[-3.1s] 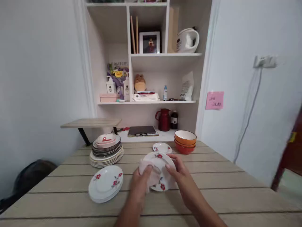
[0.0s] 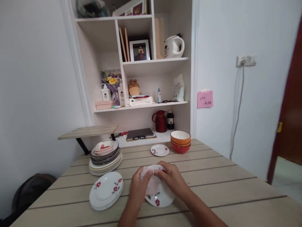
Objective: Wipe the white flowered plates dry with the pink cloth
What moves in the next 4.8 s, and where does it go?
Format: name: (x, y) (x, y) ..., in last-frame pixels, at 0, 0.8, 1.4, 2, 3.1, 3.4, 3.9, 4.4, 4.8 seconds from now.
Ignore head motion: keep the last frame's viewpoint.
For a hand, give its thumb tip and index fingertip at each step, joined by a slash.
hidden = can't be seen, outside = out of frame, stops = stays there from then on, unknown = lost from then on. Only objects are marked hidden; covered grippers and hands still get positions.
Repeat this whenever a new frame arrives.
white flowered plate: (158, 186) (156, 180) (154, 176) (155, 181) (154, 175) (154, 176) (156, 177) (154, 179) (154, 177)
pink cloth: (151, 180) (148, 177) (149, 175) (150, 174) (148, 176) (146, 176) (151, 176) (148, 173) (148, 172)
left hand: (154, 171)/(152, 172) (150, 167)/(148, 167) (150, 169)/(147, 168) (154, 172)/(151, 170) (148, 168)/(147, 166) (147, 168)/(145, 165) (155, 174)/(153, 169) (153, 170)/(149, 168) (151, 169)/(146, 166)
right hand: (156, 170)/(159, 176) (158, 164)/(157, 167) (158, 167)/(160, 170) (158, 167)/(158, 174) (163, 162)/(160, 164) (157, 168)/(157, 159) (158, 170)/(157, 172) (157, 168)/(160, 173) (158, 167)/(160, 170)

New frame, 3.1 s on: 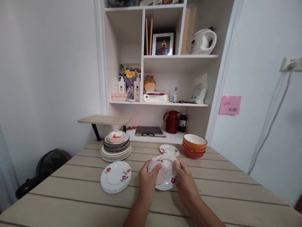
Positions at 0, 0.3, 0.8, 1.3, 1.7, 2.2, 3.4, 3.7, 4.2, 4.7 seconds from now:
white flowered plate: (164, 172) (164, 172) (167, 174) (164, 176) (164, 174) (165, 174) (170, 167) (168, 170) (166, 165) (172, 167)
pink cloth: (158, 172) (156, 171) (161, 172) (159, 169) (159, 168) (158, 168) (162, 173) (162, 172) (159, 168) (165, 174)
left hand: (159, 164)/(157, 161) (157, 163)/(155, 161) (165, 171)/(163, 166) (164, 166)/(159, 164) (162, 166)/(157, 161) (162, 165)/(156, 161) (164, 166)/(162, 166) (165, 167)/(162, 164) (162, 169)/(161, 165) (167, 169)/(166, 168)
right hand: (175, 161)/(171, 163) (168, 165)/(168, 157) (170, 168)/(167, 170) (169, 166)/(172, 172) (170, 165)/(171, 169) (170, 165)/(171, 168) (179, 158)/(178, 156) (177, 161)/(175, 161) (174, 165)/(170, 157) (179, 160)/(178, 162)

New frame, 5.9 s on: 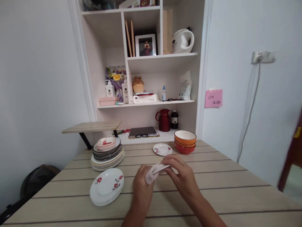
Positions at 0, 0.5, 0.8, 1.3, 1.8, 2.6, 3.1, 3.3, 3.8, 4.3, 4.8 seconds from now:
white flowered plate: (159, 170) (161, 172) (166, 167) (162, 172) (163, 172) (162, 170) (161, 172) (158, 175) (160, 168) (159, 172) (159, 172)
pink cloth: (152, 175) (155, 176) (158, 180) (157, 177) (157, 177) (154, 177) (154, 177) (152, 176) (152, 174) (153, 175) (154, 176)
left hand: (156, 174)/(158, 170) (160, 173)/(158, 169) (162, 175)/(161, 173) (159, 173)/(155, 164) (156, 170)/(152, 161) (156, 169)/(154, 166) (156, 175)/(156, 170) (155, 170)/(154, 171) (154, 172)/(154, 169) (156, 172)/(154, 172) (155, 175)/(157, 174)
right hand: (164, 167)/(161, 165) (167, 164)/(166, 166) (174, 157)/(172, 160) (167, 165)/(167, 166) (167, 163)/(168, 165) (170, 160)/(168, 160) (168, 168)/(162, 166) (166, 167)/(163, 169) (164, 168)/(164, 158) (167, 166)/(165, 166) (167, 169)/(162, 165)

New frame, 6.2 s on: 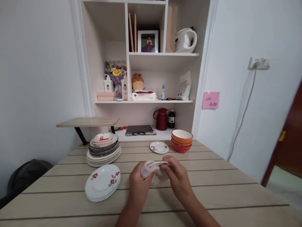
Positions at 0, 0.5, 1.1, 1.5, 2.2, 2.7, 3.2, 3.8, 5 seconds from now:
left hand: (155, 169)/(152, 166) (154, 168)/(152, 166) (154, 169)/(152, 167) (151, 164)/(148, 161) (153, 171)/(155, 170) (149, 164)/(147, 161) (149, 173)/(153, 170) (155, 173)/(152, 171) (151, 164)/(148, 163)
right hand: (164, 165)/(162, 166) (167, 163)/(165, 158) (164, 165)/(160, 164) (164, 162)/(162, 163) (166, 166)/(162, 165) (162, 163)/(159, 159) (166, 167)/(156, 157) (160, 170)/(158, 173) (159, 166)/(156, 161)

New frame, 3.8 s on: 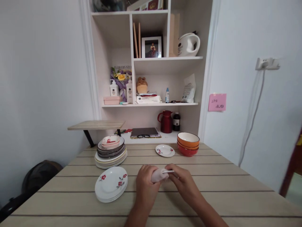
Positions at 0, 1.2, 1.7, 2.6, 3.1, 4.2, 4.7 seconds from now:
left hand: (162, 176)/(159, 174) (158, 167)/(155, 166) (159, 175)/(162, 171) (161, 174)/(161, 170) (159, 169)/(156, 167) (160, 169)/(159, 165) (160, 174)/(162, 173)
right hand: (167, 173)/(165, 177) (166, 170)/(163, 164) (168, 170)/(164, 170) (169, 170)/(165, 168) (171, 165)/(171, 167) (173, 163)/(170, 163) (172, 169)/(167, 167)

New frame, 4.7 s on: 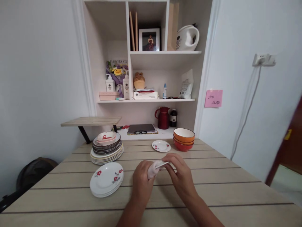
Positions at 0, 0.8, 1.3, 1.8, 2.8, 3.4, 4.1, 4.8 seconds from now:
left hand: (155, 169)/(157, 168) (156, 168)/(156, 165) (155, 165)/(152, 163) (155, 166)/(154, 165) (154, 164)/(152, 163) (155, 167)/(155, 166) (154, 169)/(156, 167) (155, 165)/(153, 161)
right hand: (167, 164)/(163, 162) (166, 162)/(164, 157) (166, 161)/(166, 163) (165, 163)/(166, 154) (165, 160)/(164, 155) (168, 162)/(163, 160) (166, 166)/(162, 166) (165, 162)/(166, 152)

